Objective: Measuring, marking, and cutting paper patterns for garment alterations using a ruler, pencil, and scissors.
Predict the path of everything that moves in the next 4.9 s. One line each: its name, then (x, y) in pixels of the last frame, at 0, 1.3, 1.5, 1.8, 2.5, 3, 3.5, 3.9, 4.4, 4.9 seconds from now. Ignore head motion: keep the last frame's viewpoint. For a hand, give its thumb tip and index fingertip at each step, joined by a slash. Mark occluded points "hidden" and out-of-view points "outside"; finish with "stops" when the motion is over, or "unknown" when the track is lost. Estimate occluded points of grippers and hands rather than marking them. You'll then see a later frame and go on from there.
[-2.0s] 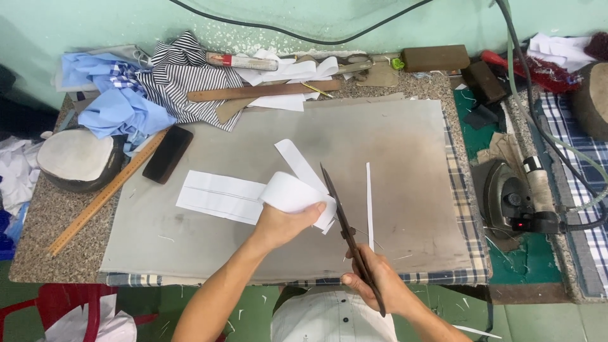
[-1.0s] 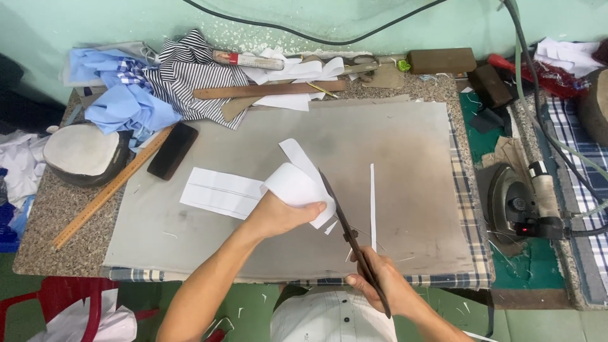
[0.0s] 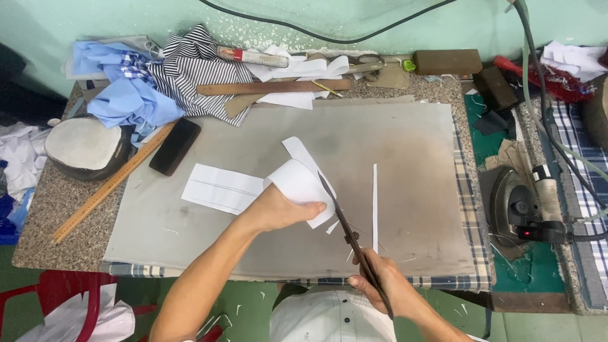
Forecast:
large dark tailor's scissors: (353, 240) (353, 238) (376, 203) (400, 195) (350, 234) (348, 239) stops
white paper pattern piece: (301, 187) (302, 187) (332, 219) (353, 225) (325, 204) stops
left hand: (321, 206)/(317, 194) (322, 208)/(318, 194) (343, 263)/(345, 256) (349, 274)/(358, 252) (323, 191)/(327, 191) (322, 191)/(321, 208) (323, 193)/(320, 214) (323, 194)/(321, 214) (323, 194)/(318, 217) (321, 194)/(320, 211)
right hand: (350, 279)/(354, 268) (350, 275)/(356, 265) (360, 250)/(362, 236) (362, 234)/(379, 226) (351, 286)/(345, 264) (339, 280)/(340, 269) (338, 276)/(341, 265) (340, 280)/(338, 265) (338, 275)/(340, 267) (340, 274)/(341, 266)

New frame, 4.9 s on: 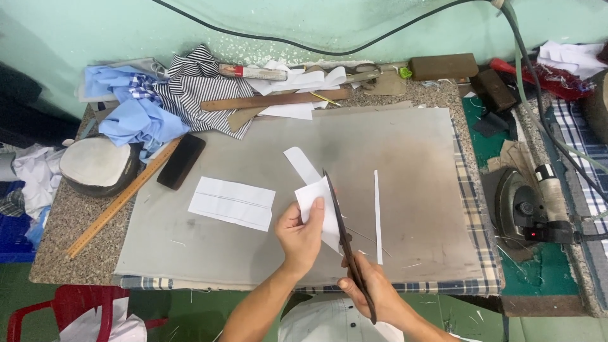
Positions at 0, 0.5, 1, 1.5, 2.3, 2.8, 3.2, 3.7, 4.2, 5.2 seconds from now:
white paper pattern piece: (320, 211) (320, 210) (323, 214) (323, 216) (323, 219) (323, 220) (322, 220) (320, 220) (318, 220) (307, 221)
left hand: (319, 202)/(318, 219) (320, 203)/(314, 225) (325, 209)/(305, 236) (326, 211)/(307, 237) (326, 213)/(303, 237) (326, 213)/(303, 236) (326, 214)/(302, 235) (326, 214)/(297, 230) (324, 214)/(290, 224) (319, 217)/(283, 219)
right hand: (340, 280)/(343, 272) (339, 293)/(333, 260) (336, 287)/(333, 257) (336, 282)/(340, 265) (339, 283)/(344, 269) (341, 285)/(345, 269) (343, 285)/(348, 270) (343, 285)/(349, 272) stops

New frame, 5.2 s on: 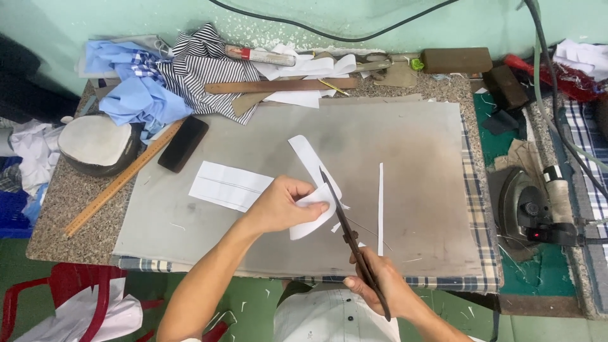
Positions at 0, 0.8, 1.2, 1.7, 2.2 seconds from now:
large dark tailor's scissors: (351, 239) (349, 240) (347, 239) (347, 237) (404, 195)
white paper pattern piece: (314, 210) (307, 211) (305, 210) (306, 208) (312, 165)
left hand: (326, 206)/(290, 207) (321, 205)/(286, 201) (319, 205)/(286, 202) (319, 203)/(286, 196) (287, 134)/(289, 140)
right hand: (346, 279)/(352, 268) (344, 279)/(351, 267) (344, 278)/(351, 268) (345, 275)/(352, 266) (387, 223)/(405, 213)

